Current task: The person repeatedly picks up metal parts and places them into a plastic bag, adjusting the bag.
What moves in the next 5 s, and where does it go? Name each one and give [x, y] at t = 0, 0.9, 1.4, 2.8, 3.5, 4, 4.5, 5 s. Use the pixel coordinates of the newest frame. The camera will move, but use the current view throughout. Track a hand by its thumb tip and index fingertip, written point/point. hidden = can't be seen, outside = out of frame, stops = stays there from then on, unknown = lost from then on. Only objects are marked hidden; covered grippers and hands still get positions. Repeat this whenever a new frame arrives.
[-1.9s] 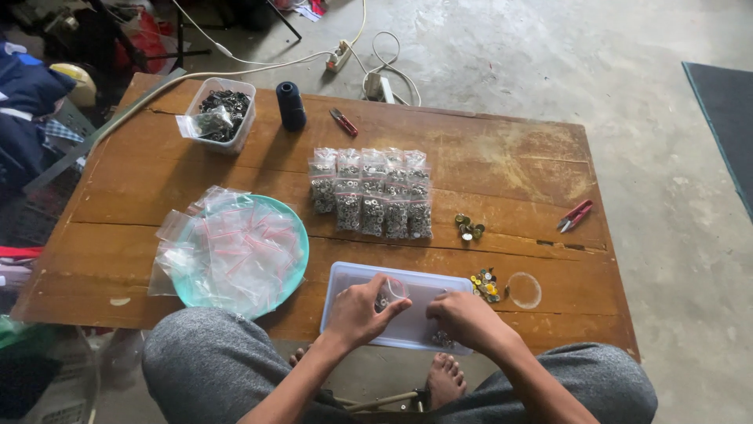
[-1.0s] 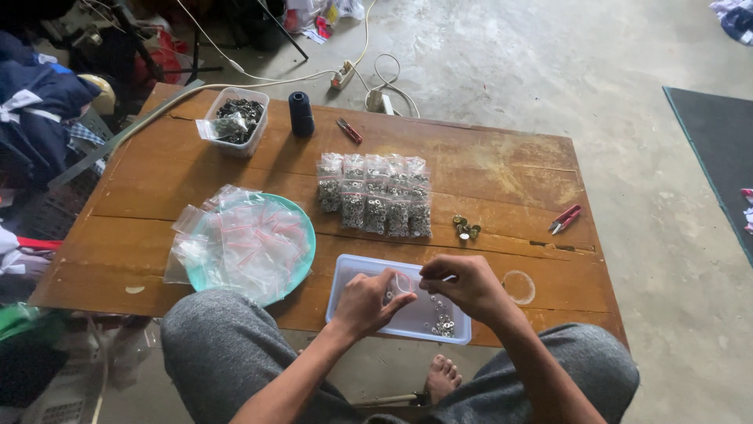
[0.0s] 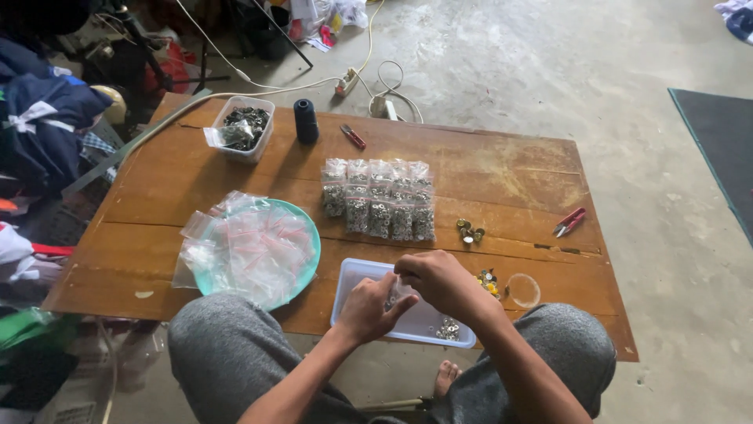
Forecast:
small clear zip bag of metal washers: [399, 293] [393, 277] [390, 269] [400, 288] [392, 286] [390, 288] [386, 275] [384, 275]
left hand: [417, 299]/[396, 292] [414, 285]/[399, 267] [405, 284]/[395, 271] [413, 297]/[405, 291] [415, 295]/[404, 278] [417, 296]/[401, 283] [407, 280]/[393, 275] [404, 279]/[387, 277]
right hand: [404, 279]/[400, 277] [403, 263]/[399, 253] [412, 258]/[404, 249] [426, 314]/[428, 298] [424, 316]/[433, 310] [422, 318]/[433, 311] [425, 335]/[433, 334] [434, 334]/[434, 334]

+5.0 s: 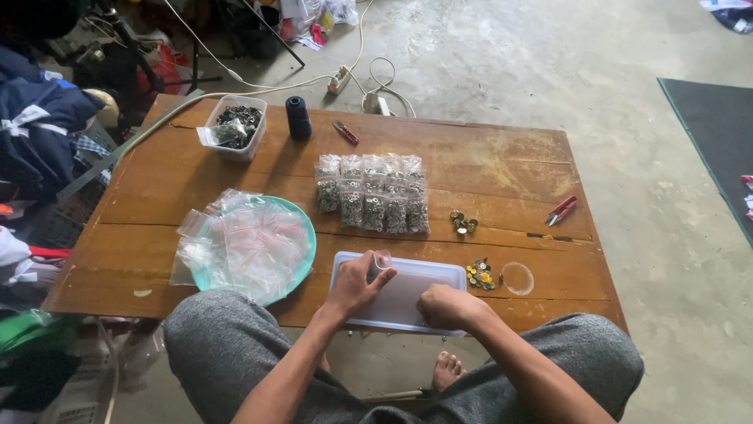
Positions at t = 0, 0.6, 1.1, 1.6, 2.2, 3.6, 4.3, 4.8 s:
small clear zip bag of metal washers: [379, 265] [385, 270] [381, 266] [406, 273] [405, 272] [385, 269] [394, 274] [392, 276]
bunch of small silver metal washers: hidden hidden hidden [441, 258] [427, 266] hidden [418, 247] hidden
left hand: [399, 268]/[383, 267] [403, 280]/[389, 273] [400, 278]/[383, 268] [424, 286]/[408, 273] [425, 282]/[411, 269] [402, 278]/[388, 272] [405, 286]/[392, 276] [410, 284]/[396, 281]
right hand: [430, 323]/[430, 323] [437, 314]/[427, 309] [440, 301]/[429, 296] [441, 258]/[429, 249] [427, 256]/[416, 251] [458, 249]/[448, 251] [421, 241]/[412, 234] [400, 265]/[390, 261]

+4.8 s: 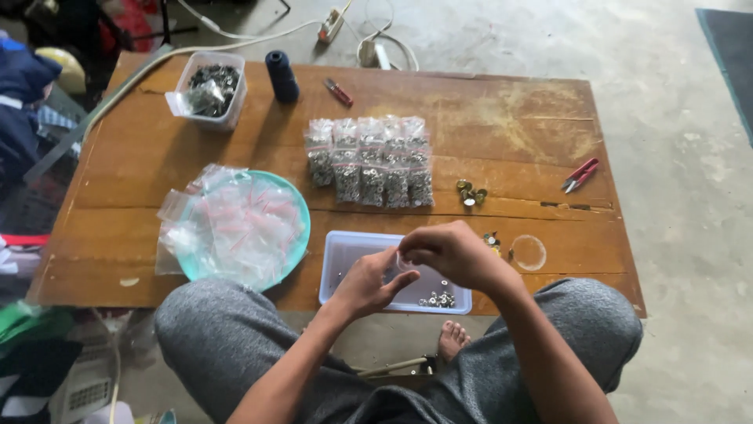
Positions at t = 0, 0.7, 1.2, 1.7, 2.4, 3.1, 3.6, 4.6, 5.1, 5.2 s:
small clear zip bag of metal washers: [399, 263] [401, 266] [399, 258] [399, 257] [401, 259] [402, 258] [401, 253] [391, 237] [410, 246] [410, 244]
left hand: [420, 272]/[404, 267] [423, 275]/[407, 267] [415, 267]/[398, 257] [412, 264]/[397, 255] [414, 265]/[397, 255] [413, 266]/[399, 253] [415, 260]/[401, 245] [412, 242]/[396, 235] [425, 252]/[409, 243] [425, 251]/[407, 243]
right hand: [409, 253]/[397, 249] [445, 237]/[431, 235] [431, 273]/[428, 271] [431, 297]/[440, 294] [423, 293]/[440, 291] [405, 289]/[445, 294] [405, 290]/[449, 297] [409, 255]/[437, 263] [430, 203]/[429, 222] [427, 205]/[427, 223]

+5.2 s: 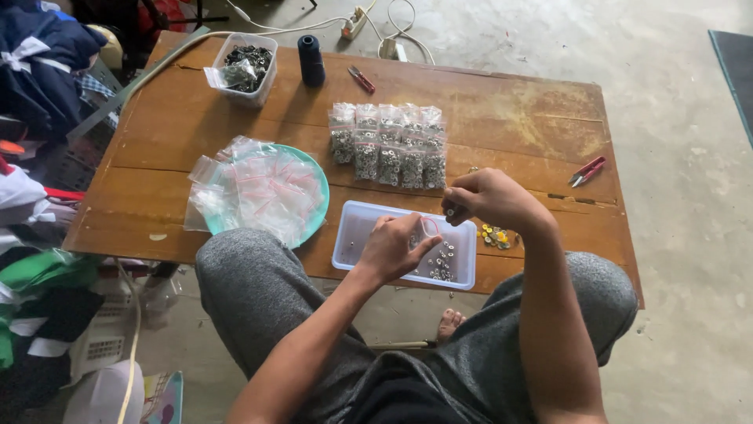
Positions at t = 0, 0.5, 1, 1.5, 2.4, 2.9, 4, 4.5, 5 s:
small clear zip bag of metal washers: [424, 232] [422, 232] [422, 232] [423, 234] [407, 239] [393, 212] [398, 214] [402, 228] [346, 205]
left hand: [438, 240]/[421, 232] [441, 240]/[422, 233] [442, 242]/[422, 232] [441, 243]/[424, 235] [418, 246]/[405, 238] [416, 229]/[406, 205] [417, 227]/[407, 201] [420, 236]/[411, 229] [366, 193]/[353, 195]
right hand: [444, 193]/[443, 210] [447, 215]/[430, 213] [440, 215]/[425, 214] [439, 222]/[423, 209] [443, 232]/[429, 222] [451, 250]/[448, 251] [439, 203]/[435, 200] [425, 204]/[415, 206] [376, 248]/[370, 249]

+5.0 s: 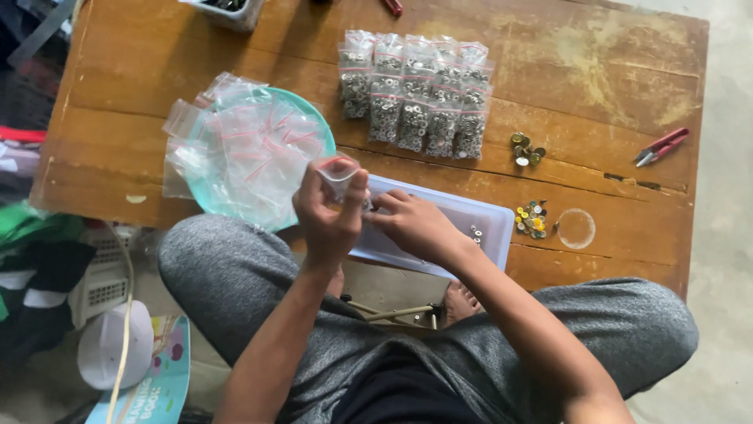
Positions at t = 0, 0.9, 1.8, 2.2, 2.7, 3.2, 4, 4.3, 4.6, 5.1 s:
small clear zip bag of metal washers: [341, 184] [376, 190] [392, 199] [399, 202] [413, 214] [429, 227] [416, 204] [410, 201] stops
bunch of small silver metal washers: hidden hidden hidden hidden [468, 225] [451, 219] hidden hidden hidden hidden
left hand: [368, 171]/[352, 170] [399, 187]/[385, 183] [416, 200]/[400, 190] [419, 208]/[408, 198] [431, 219]/[421, 203] [438, 235]/[438, 215] [439, 231]/[432, 192] [432, 222]/[421, 191] [430, 218]/[416, 204] [430, 212]/[418, 200]
right hand: [379, 223]/[372, 224] [375, 251]/[394, 259] [447, 256]/[453, 246] [449, 258]/[448, 247] [469, 228]/[466, 217] [458, 224]/[448, 214] [470, 208]/[459, 204] [468, 228]/[468, 232] [468, 235]/[464, 237] [449, 254]/[450, 245]

